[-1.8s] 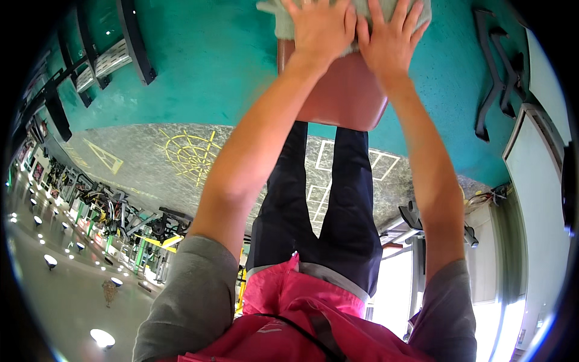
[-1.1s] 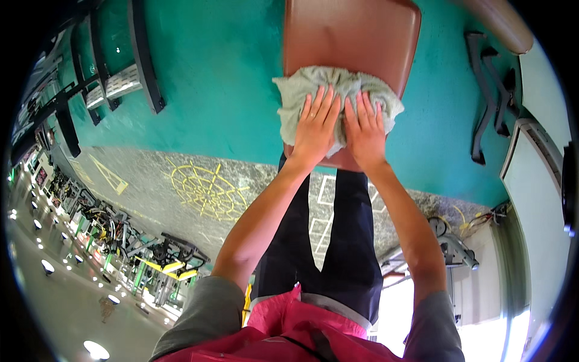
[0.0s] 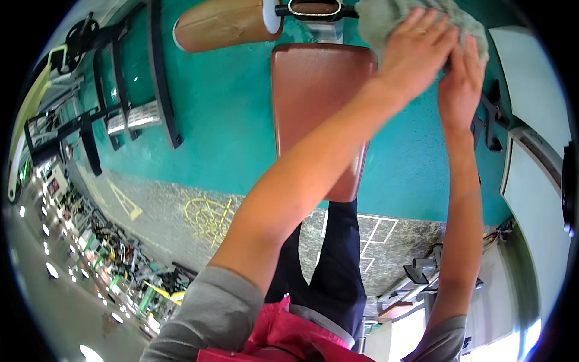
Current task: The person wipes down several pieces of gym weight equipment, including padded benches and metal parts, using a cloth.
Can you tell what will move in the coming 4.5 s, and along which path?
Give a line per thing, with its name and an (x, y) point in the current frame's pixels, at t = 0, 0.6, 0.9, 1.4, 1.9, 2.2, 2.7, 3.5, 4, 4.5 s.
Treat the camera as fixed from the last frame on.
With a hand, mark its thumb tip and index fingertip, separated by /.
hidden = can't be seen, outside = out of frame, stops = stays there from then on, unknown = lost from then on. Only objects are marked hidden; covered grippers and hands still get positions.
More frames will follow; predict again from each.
gray-green cleaning cloth: (418, 27) (319, 60) (322, 125) (363, 92) (317, 159) (316, 167) (343, 226) (362, 270) (392, 297) (398, 314)
left hand: (436, 45)/(444, 25) (318, 110)/(330, 78) (322, 154)/(323, 132) (311, 90)/(302, 64) (318, 183)/(309, 163) (314, 189)/(313, 172) (312, 154)/(314, 135) (358, 274)/(361, 269) (388, 300)/(390, 298) (396, 313)/(397, 315)
right hand: (445, 55)/(444, 29) (349, 107)/(332, 84) (329, 156)/(328, 135) (320, 91)/(329, 65) (316, 184)/(308, 169) (325, 185)/(322, 169) (317, 162)/(323, 143) (355, 278)/(358, 271) (384, 301)/(387, 297) (393, 313)/(395, 314)

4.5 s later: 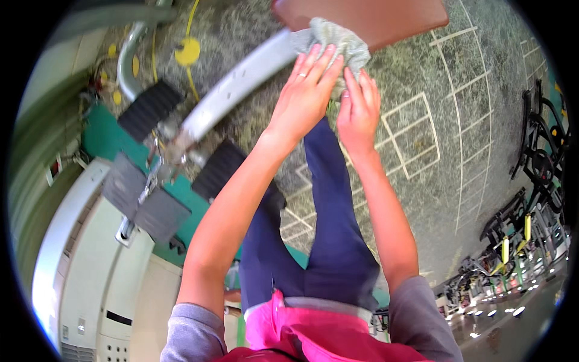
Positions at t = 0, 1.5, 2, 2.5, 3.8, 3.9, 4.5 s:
gray-green cleaning cloth: (333, 47) hidden (298, 47) (383, 18) (314, 40) (313, 39) (265, 51)
left hand: (330, 83)/(339, 56) outside (284, 75)/(292, 51) (395, 13)/outside (315, 71)/(313, 46) (315, 71)/(312, 46) (273, 77)/(257, 61)
right hand: (342, 89)/(342, 67) outside (292, 68)/(305, 45) (405, 8)/outside (322, 68)/(320, 43) (321, 68)/(319, 43) (279, 77)/(266, 56)

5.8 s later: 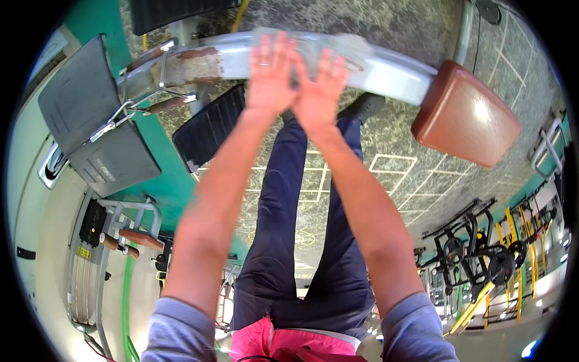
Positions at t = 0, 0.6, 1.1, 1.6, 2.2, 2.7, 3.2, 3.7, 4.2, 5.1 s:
gray-green cleaning cloth: (312, 51) (317, 53) (353, 124) (288, 334) (256, 336) (208, 315) (171, 296) (150, 264) (144, 235) (141, 232)
left hand: (299, 83)/(291, 40) (320, 76)/(310, 50) (354, 149)/(360, 120) (283, 334)/(276, 331) (267, 338)/(258, 333) (218, 317)/(216, 313) (178, 299)/(178, 296) (154, 267)/(156, 263) (149, 238)/(143, 236) (147, 237)/(145, 235)
right hand: (296, 86)/(295, 54) (328, 93)/(322, 63) (361, 158)/(364, 142) (302, 341)/(306, 331) (256, 340)/(248, 335) (200, 316)/(194, 311) (161, 296)/(160, 292) (143, 262)/(144, 259) (148, 238)/(146, 237) (148, 236)/(143, 232)

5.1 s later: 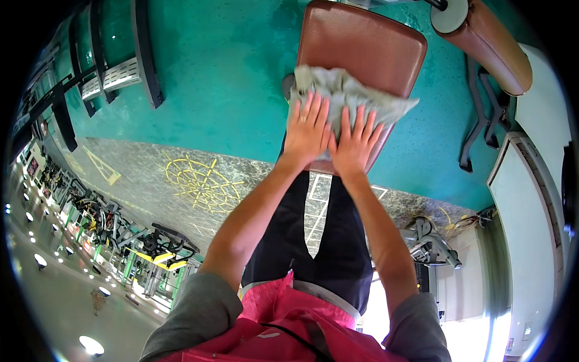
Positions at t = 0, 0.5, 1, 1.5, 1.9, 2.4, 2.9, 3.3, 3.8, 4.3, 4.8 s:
gray-green cleaning cloth: (346, 101) (343, 110) (349, 89) (343, 122) (352, 79) (337, 149) (487, 48) (486, 43) outside (343, 110) (354, 94)
left hand: (328, 125)/(325, 99) (338, 128)/(338, 105) (359, 65)/(369, 37) (342, 139)/(352, 121) (364, 44)/(367, 18) (326, 170)/(329, 154) (497, 53)/(514, 38) (507, 67)/(517, 55) outside (320, 144)/(336, 122) (343, 94)/(355, 69)
right hand: (331, 131)/(343, 109) (341, 136)/(346, 114) (364, 72)/(371, 47) (339, 148)/(346, 129) (373, 55)/(387, 29) (332, 177)/(334, 158) (491, 57)/(516, 42) (495, 66)/(513, 51) outside (336, 152)/(346, 127) (354, 104)/(373, 81)

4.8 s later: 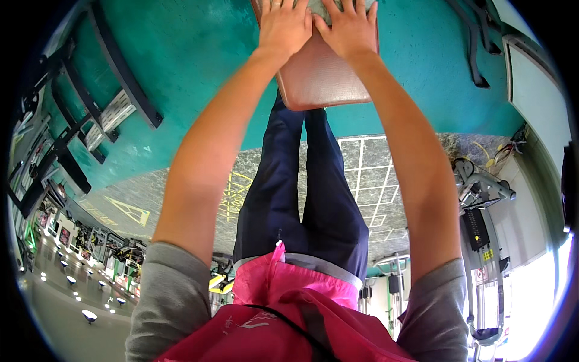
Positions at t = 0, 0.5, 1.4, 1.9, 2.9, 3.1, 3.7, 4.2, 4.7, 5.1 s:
gray-green cleaning cloth: (318, 7) (314, 104) (98, 197) (72, 189) (71, 174) (75, 175) (67, 172) (74, 184) (70, 174) (76, 185)
left hand: (309, 13)/outside (304, 138)/(305, 117) (107, 206)/(99, 202) (73, 188)/(68, 186) (73, 179)/(68, 174) (78, 189)/(74, 182) (67, 174)/(61, 169) (76, 190)/(70, 184) (64, 171)/(58, 167) (80, 191)/(75, 184)
right hand: (322, 14)/outside (311, 135)/(313, 115) (104, 196)/(98, 197) (73, 185)/(68, 184) (71, 175)/(68, 172) (77, 183)/(74, 179) (63, 169)/(58, 164) (78, 185)/(73, 179) (63, 169)/(59, 163) (79, 188)/(75, 181)

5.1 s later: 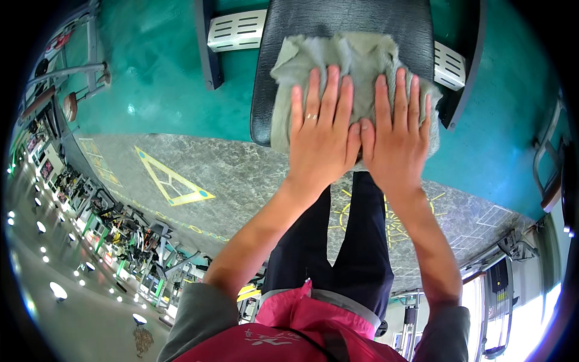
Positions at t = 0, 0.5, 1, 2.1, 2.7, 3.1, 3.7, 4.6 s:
gray-green cleaning cloth: (355, 91) (354, 51) (344, 108) (339, 82) (332, 39) (355, 39) (200, 35) (282, 12)
left hand: (355, 124)/(345, 81) (359, 8)/outside (341, 142)/(341, 110) (337, 105)/(338, 63) (335, 57)/(319, 11) (367, 61)/(351, 13) (204, 46)/(200, 33) (292, 24)/(292, 10)
right hand: (367, 116)/(378, 78) (375, 2)/outside (351, 146)/(351, 111) (350, 107)/(358, 68) (346, 57)/(354, 19) (377, 58)/(384, 20) (210, 41)/(216, 27) (295, 25)/(300, 16)

